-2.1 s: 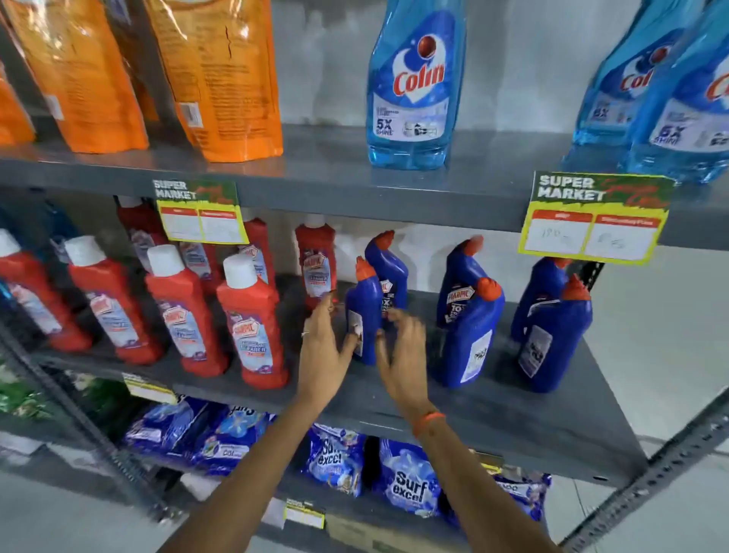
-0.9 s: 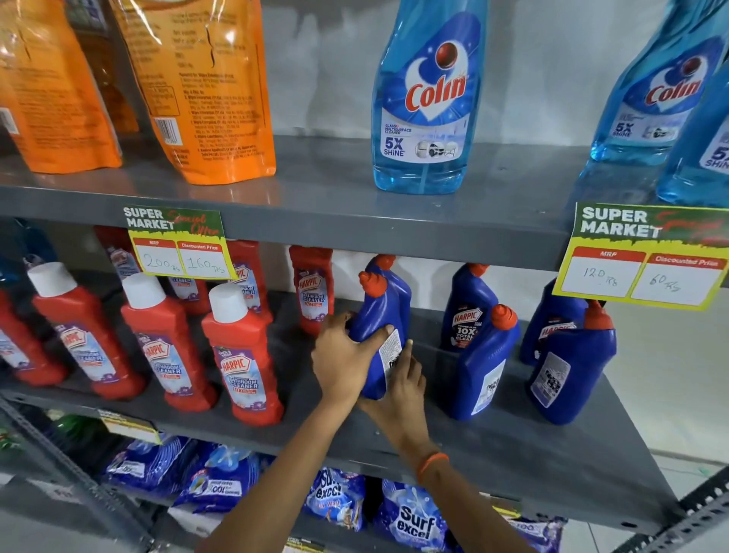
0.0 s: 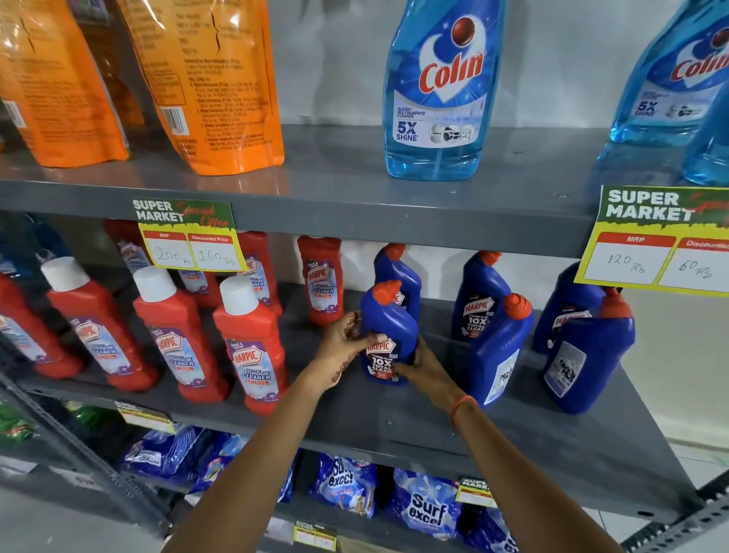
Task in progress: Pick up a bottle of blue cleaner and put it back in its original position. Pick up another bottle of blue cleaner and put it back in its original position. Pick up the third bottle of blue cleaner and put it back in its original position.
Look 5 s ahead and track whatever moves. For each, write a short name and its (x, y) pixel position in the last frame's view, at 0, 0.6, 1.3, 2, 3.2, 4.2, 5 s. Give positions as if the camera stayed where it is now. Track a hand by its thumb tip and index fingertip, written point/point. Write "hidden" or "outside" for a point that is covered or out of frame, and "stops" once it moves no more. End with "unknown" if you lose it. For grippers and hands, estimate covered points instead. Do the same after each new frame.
blue Harpic bottle with orange cap: (497, 352) (497, 352) (490, 348) (494, 339) stops
blue Harpic bottle with orange cap: (587, 355) (587, 355) (587, 355) (587, 355) (587, 355) (605, 353) (616, 367)
left hand: (382, 341)/(374, 317) (400, 341)/(371, 294) (508, 351)/(480, 338) (529, 332)/(487, 318) (487, 340)/(471, 307) (606, 355)/(597, 317) (619, 345)/(616, 335)
right hand: (392, 371)/(396, 331) (429, 348)/(440, 317) (489, 393)/(501, 365) (478, 398)/(505, 381) (480, 382)/(507, 361) (588, 391)/(600, 377) (593, 406)/(605, 375)

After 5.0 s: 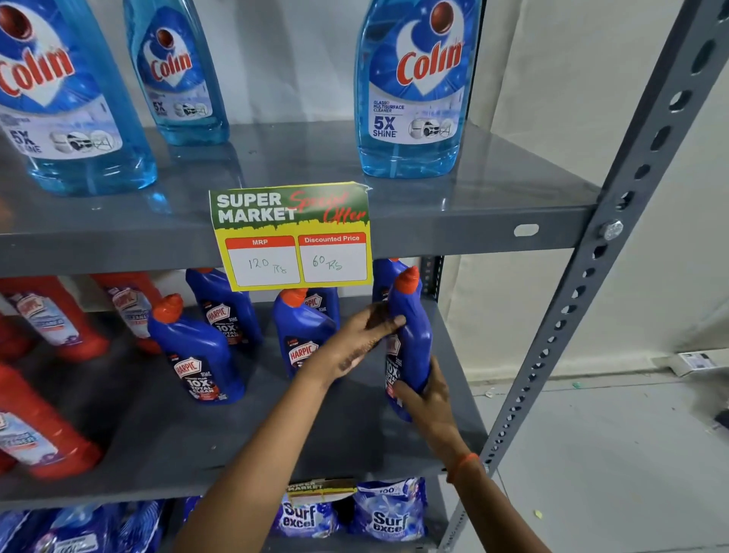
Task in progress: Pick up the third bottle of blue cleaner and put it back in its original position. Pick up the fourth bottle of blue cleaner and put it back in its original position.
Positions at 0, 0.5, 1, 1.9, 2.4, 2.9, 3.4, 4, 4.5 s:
blue Harpic bottle with orange cap: (303, 334) (303, 334) (303, 334) (303, 334) (303, 334) (309, 335) (313, 362) (309, 393) (312, 398)
blue Harpic bottle with orange cap: (409, 343) (403, 335) (404, 334) (418, 384) (417, 391) stops
left hand: (404, 324)/(406, 314) (401, 326)/(385, 307) (394, 381)/(384, 369) (406, 443)/(390, 418) (361, 424)/(350, 396) (295, 379)/(275, 349) (297, 409)/(291, 386) (291, 449)/(282, 416) (173, 378)/(144, 348)
right hand: (391, 385)/(406, 352) (415, 364)/(418, 329) (414, 384)/(418, 365) (425, 435)/(432, 420) (383, 436)/(414, 398) (315, 384)/(341, 356) (317, 420)/(333, 390) (309, 451)/(329, 412) (186, 380)/(186, 355)

